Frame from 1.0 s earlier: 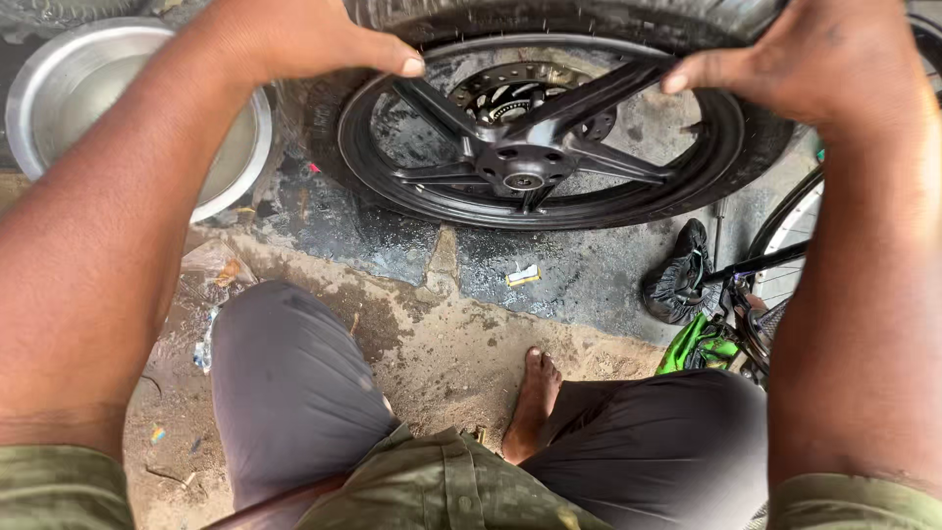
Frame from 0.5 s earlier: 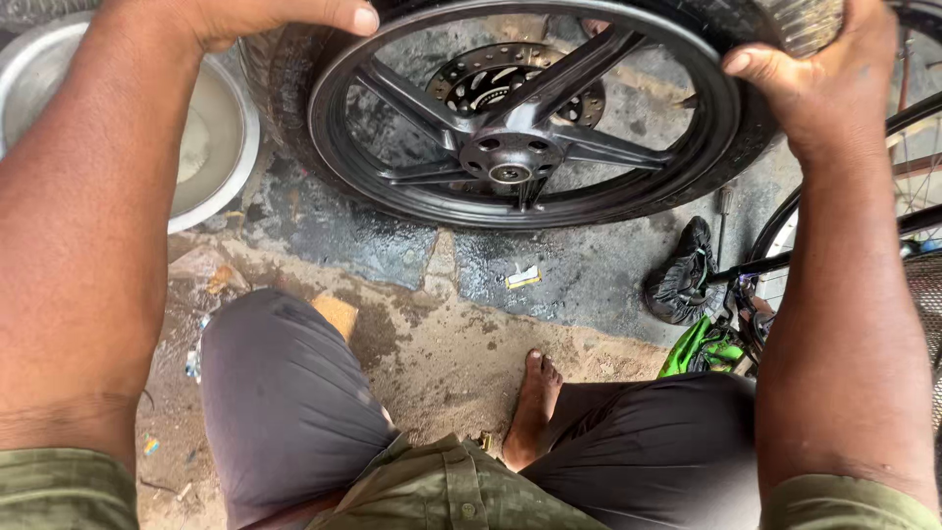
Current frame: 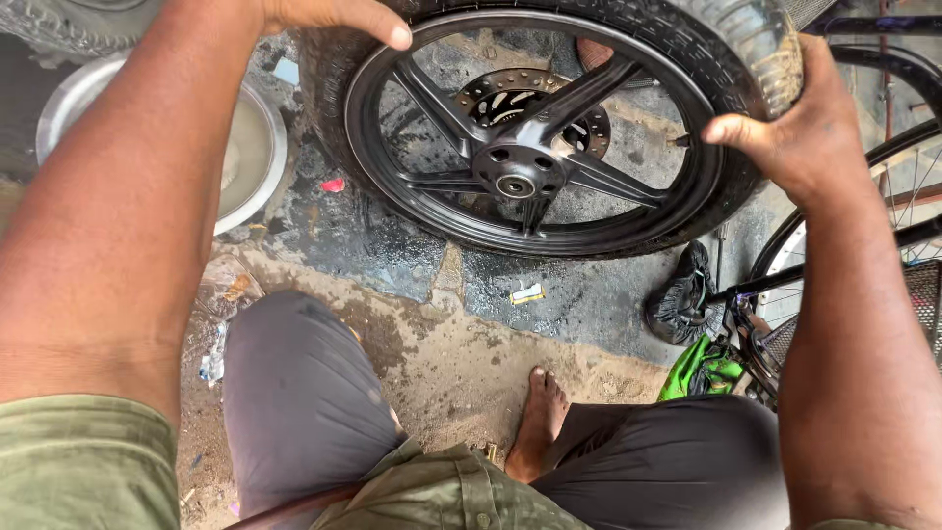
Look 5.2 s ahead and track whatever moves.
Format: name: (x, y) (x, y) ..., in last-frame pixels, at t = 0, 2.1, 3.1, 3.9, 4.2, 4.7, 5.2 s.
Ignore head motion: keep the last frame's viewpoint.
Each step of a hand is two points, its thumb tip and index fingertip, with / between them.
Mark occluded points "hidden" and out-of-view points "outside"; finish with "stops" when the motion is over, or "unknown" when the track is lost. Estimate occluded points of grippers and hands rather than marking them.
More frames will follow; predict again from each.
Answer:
black motorcycle wheel with tire: (530, 144) (541, 170) (545, 147) (530, 130) (524, 136) (526, 139) (564, 133)
air hose with brass chuck: (297, 506) (625, 273) (708, 184) (657, 171) (648, 173) (655, 185) (667, 198)
left hand: (404, 55)/(387, 3) (554, 275)/(546, 262) (645, 190)/(640, 198) (639, 197)/(632, 186) (636, 202)/(635, 181) (639, 204)/(641, 199) (612, 213)/(607, 206)
right hand: (706, 147)/(780, 57) (688, 147)/(746, 102) (677, 173)/(764, 97) (674, 166)/(751, 93) (669, 166)/(749, 101) (688, 177)/(765, 113) (695, 168)/(782, 111)

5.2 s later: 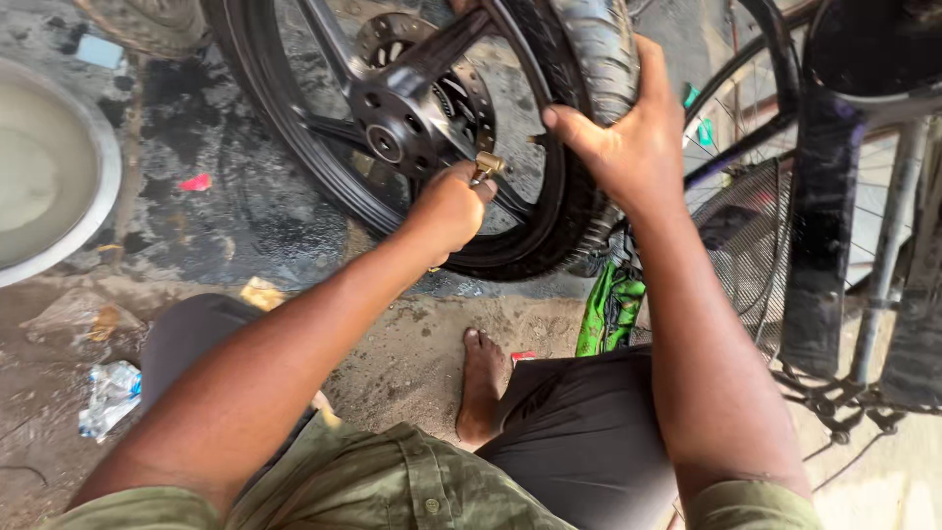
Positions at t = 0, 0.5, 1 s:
air hose with brass chuck: (487, 166) (512, 154) (503, 157)
left hand: (495, 184)/(492, 178) (520, 171)/(521, 158) (522, 176)/(520, 189)
right hand: (554, 125)/(625, 53) (551, 137)/(614, 50) (539, 149)/(611, 62)

